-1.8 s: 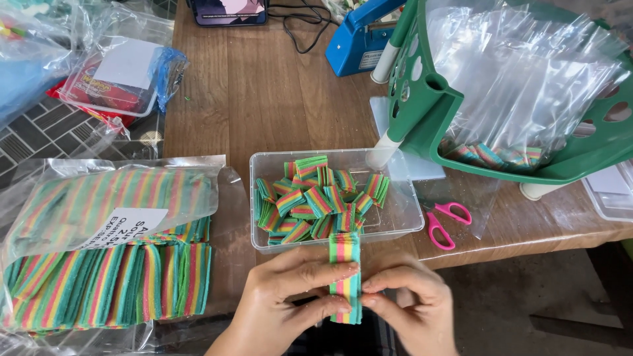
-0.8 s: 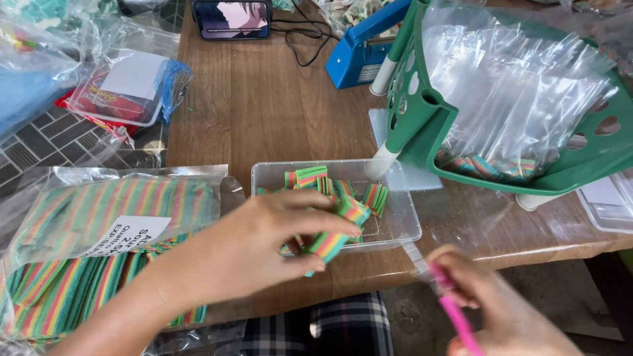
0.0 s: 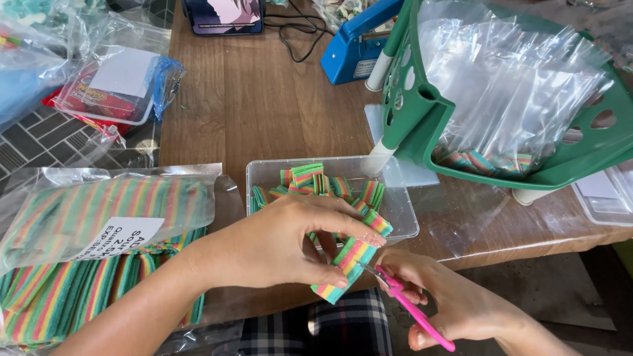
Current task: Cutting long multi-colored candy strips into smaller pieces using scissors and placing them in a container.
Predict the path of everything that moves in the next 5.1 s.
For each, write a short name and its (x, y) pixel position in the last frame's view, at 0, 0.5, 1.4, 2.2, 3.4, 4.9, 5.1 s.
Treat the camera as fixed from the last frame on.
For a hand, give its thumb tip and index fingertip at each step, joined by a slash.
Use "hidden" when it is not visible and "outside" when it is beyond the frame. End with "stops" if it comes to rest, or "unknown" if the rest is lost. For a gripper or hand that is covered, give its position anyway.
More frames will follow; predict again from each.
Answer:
pink-handled scissors: (394, 289) (389, 287) (390, 286) (389, 288) (414, 276) (442, 212) (442, 212)
stack of rainbow candy strips: (352, 257) (350, 255) (354, 255) (357, 257) (342, 212) hidden hidden
left hand: (345, 281)/(383, 243) (339, 279)/(378, 245) (337, 285)/(381, 244) (340, 287)/(383, 245) (323, 240)/(356, 219) (54, 336)/(35, 294) (46, 330)/(34, 295)
right hand: (399, 337)/(399, 299) (399, 335)/(407, 293) (401, 339)/(408, 297) (397, 339)/(404, 299) (418, 315)/(407, 275) (410, 268)/(410, 253) (406, 270)/(403, 257)

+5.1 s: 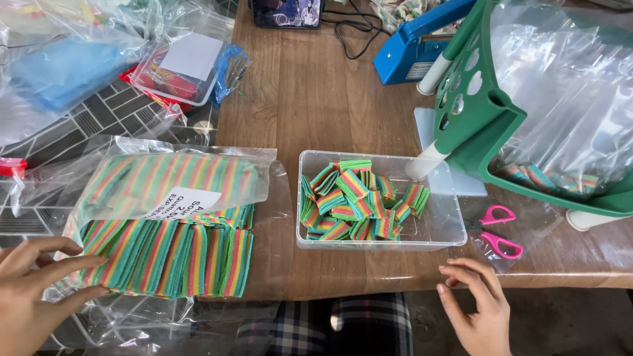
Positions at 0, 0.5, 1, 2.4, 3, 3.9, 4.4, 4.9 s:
stack of rainbow candy strips: hidden hidden (104, 252) (74, 250) (365, 257) (372, 297) (381, 305) (386, 305)
left hand: (104, 287)/(99, 254) (97, 286)/(100, 249) (98, 274)/(108, 252) (83, 258)/(99, 235) (360, 287)/(343, 246) (355, 274)/(353, 266) (366, 288)/(367, 280) (374, 299)/(377, 284)
right hand: (444, 283)/(442, 269) (440, 284)/(438, 274) (444, 286)/(440, 276) (418, 308)/(416, 297) (364, 261)/(369, 251) (378, 301)/(384, 278) (384, 296)/(396, 291) (389, 296)/(401, 296)

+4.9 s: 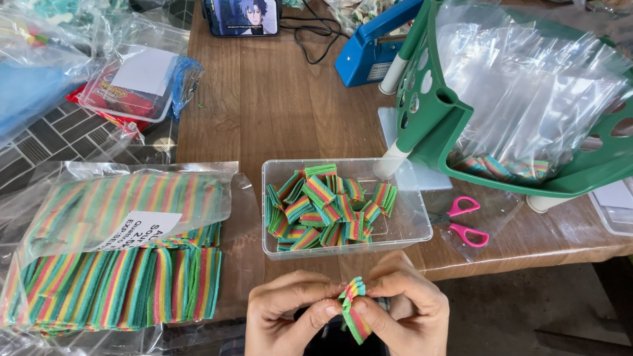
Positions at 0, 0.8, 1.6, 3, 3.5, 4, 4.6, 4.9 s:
stack of rainbow candy strips: (354, 309) (340, 306) (344, 323) (345, 305) (352, 307) (353, 298) (364, 293) (335, 263)
left hand: (341, 304)/(345, 289) (336, 304)/(325, 298) (337, 311)/(328, 304) (347, 314)/(333, 303) (354, 321)/(340, 299) (358, 299)/(343, 254) (350, 321)/(371, 301) (334, 287)/(349, 253)
right hand: (356, 299)/(370, 297) (347, 314)/(359, 305) (348, 318)/(356, 308) (352, 310)/(365, 303) (355, 305)/(357, 296) (357, 292)/(369, 280) (368, 283)/(377, 271) (465, 231)/(467, 215)

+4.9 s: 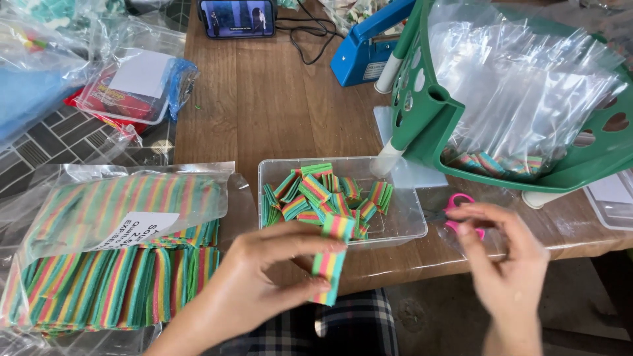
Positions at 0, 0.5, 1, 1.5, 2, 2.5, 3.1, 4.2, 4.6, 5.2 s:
pink-handled scissors: (452, 216) (454, 218) (477, 229) (434, 292) (403, 288) (403, 288) (402, 282) (416, 279) (484, 228) (464, 221)
stack of rainbow candy strips: (330, 259) (325, 245) (329, 244) (344, 251) (359, 264) (362, 262) (363, 259) (367, 248) (321, 204) hidden
left hand: (329, 283)/(344, 249) (319, 268)/(335, 236) (324, 269)/(340, 232) (332, 278)/(357, 240) (338, 287)/(375, 252) (344, 281)/(378, 250) (343, 277)/(380, 247) (342, 271)/(384, 241) (284, 218)/(309, 208) (82, 349)/(94, 300)
right hand: (460, 226)/(462, 210) (473, 237)/(467, 206) (483, 251)/(495, 223) (435, 350)/(435, 303) (397, 338)/(413, 297) (395, 338)/(411, 298) (404, 336)/(419, 291) (401, 310)/(445, 299) (485, 257)/(493, 245) (464, 251)/(476, 240)

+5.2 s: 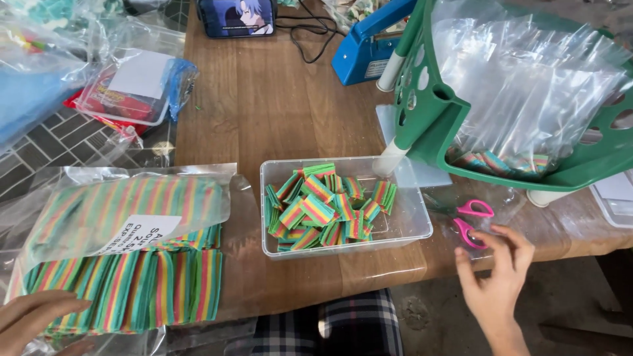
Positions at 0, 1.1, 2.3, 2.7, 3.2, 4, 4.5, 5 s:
stack of rainbow candy strips: hidden (95, 269) (341, 285) (345, 287) (283, 266) (349, 291) stops
left hand: (84, 347)/(95, 298) (68, 273)/(69, 266) (348, 307)/(336, 289) (343, 311)/(332, 276) (259, 262)/(257, 244) (337, 293)/(336, 281) (339, 297)/(341, 286) (338, 295)/(342, 287)
right hand: (462, 247)/(474, 235) (438, 257)/(443, 245) (354, 291)/(345, 269) (353, 300)/(356, 280) (415, 323)/(405, 318) (361, 289)/(368, 283) (356, 293)/(368, 286) (355, 290)/(365, 285)

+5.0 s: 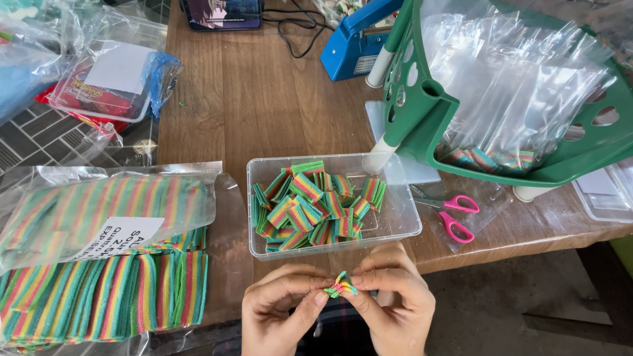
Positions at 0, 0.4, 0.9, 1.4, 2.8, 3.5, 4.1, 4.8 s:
pink-handled scissors: (448, 212) (448, 212) (448, 212) (448, 212) (448, 212) (448, 212) (451, 215) (519, 273)
stack of rainbow candy strips: (340, 288) (318, 294) (337, 303) (353, 302) (353, 312) (355, 295) (309, 264) (314, 239)
left hand: (327, 293)/(331, 284) (270, 254)/(278, 253) (303, 267)/(306, 265) (334, 300)/(343, 292) (356, 321)/(347, 308) (348, 321)/(359, 299) (303, 292)/(325, 249) (296, 264)/(339, 228)
right hand: (345, 287)/(355, 282) (402, 351)/outside (386, 348)/(387, 338) (356, 310)/(368, 302) (359, 319)/(366, 303) (364, 283)/(375, 271) (454, 241)/(450, 214) (492, 312)/(496, 267)

